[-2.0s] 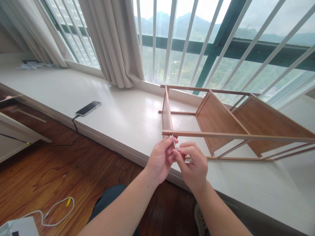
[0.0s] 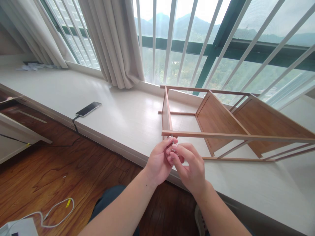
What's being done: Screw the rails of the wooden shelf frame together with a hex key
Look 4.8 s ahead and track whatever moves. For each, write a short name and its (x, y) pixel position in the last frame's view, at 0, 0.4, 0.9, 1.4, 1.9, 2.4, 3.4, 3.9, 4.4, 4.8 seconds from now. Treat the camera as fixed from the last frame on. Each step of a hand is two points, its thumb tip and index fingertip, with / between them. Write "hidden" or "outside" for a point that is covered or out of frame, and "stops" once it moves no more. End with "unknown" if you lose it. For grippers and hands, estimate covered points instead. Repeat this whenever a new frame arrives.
right hand: (174, 155)/(172, 147) (178, 155)/(167, 149) (176, 153)/(175, 152) (175, 154)/(174, 156) (173, 155)/(177, 149) (173, 156)/(175, 149) (177, 154)/(169, 150) (175, 152)/(175, 154) (175, 153)/(174, 154) (174, 156)/(181, 147)

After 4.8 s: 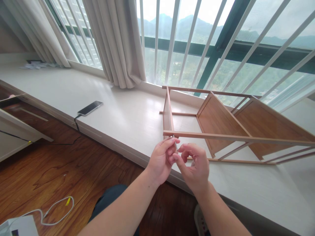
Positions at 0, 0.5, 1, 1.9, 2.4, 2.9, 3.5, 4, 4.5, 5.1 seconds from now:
right hand: (176, 156)/(183, 147) (175, 155)/(172, 147) (179, 154)/(171, 148) (176, 153)/(175, 155) (175, 153)/(175, 157) (176, 153)/(176, 152) (178, 155)/(180, 150) (177, 156)/(177, 148) (175, 156)/(173, 147) (178, 154)/(169, 149)

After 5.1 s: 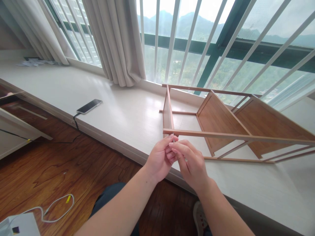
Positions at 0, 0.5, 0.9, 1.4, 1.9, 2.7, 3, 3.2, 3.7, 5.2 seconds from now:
silver hex key: (174, 140) (174, 141) (174, 141) (174, 143) (175, 144) (175, 143) (175, 143) (175, 143) (174, 144) (198, 172)
left hand: (174, 133)/(176, 141) (174, 134)/(177, 141) (174, 135)/(176, 142) (174, 135)/(176, 142) (173, 134)/(176, 142) (175, 136)/(176, 141) (174, 135)/(176, 142) (174, 134)/(176, 142) (174, 134)/(176, 143) (198, 162)/(199, 168)
right hand: (177, 153)/(169, 147) (178, 152)/(170, 149) (178, 151)/(172, 150) (177, 151)/(175, 151) (176, 149)/(179, 151) (174, 151)/(173, 154) (175, 151)/(173, 155) (176, 150)/(173, 155) (177, 149)/(171, 158) (201, 184)/(196, 182)

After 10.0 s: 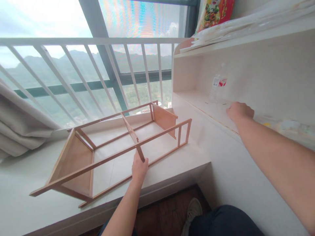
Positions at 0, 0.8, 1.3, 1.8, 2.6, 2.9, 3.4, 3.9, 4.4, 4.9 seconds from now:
wooden shelf frame: (133, 138) (130, 142) (132, 148) (134, 150) (135, 150) stops
silver hex key: hidden hidden hidden hidden (148, 174) (142, 176) (142, 179) (142, 178) stops
small brass screw: hidden hidden hidden hidden (137, 168) (132, 173) (134, 174) (134, 173) stops
left hand: (144, 158)/(139, 148) (141, 157)/(142, 158) (142, 167)/(143, 175) (144, 170)/(144, 177) (140, 179)/(132, 163) (139, 179)/(134, 161) (138, 177)/(133, 161) (138, 177)/(134, 168) stops

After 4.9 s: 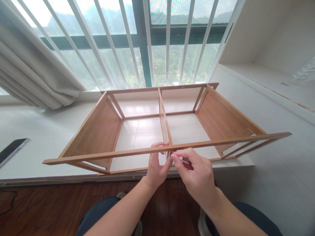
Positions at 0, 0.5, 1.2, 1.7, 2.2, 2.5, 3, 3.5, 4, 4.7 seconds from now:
left hand: (170, 157)/(166, 146) (169, 157)/(166, 146) (201, 208)/(200, 206) unknown
right hand: (175, 157)/(174, 159) (174, 154)/(173, 156) (175, 155)/(176, 154) (175, 155)/(175, 156) (174, 155)/(177, 159) (174, 155)/(178, 155) (174, 154)/(177, 156) (176, 154)/(176, 153) (177, 153)/(175, 150) (180, 154)/(175, 158)

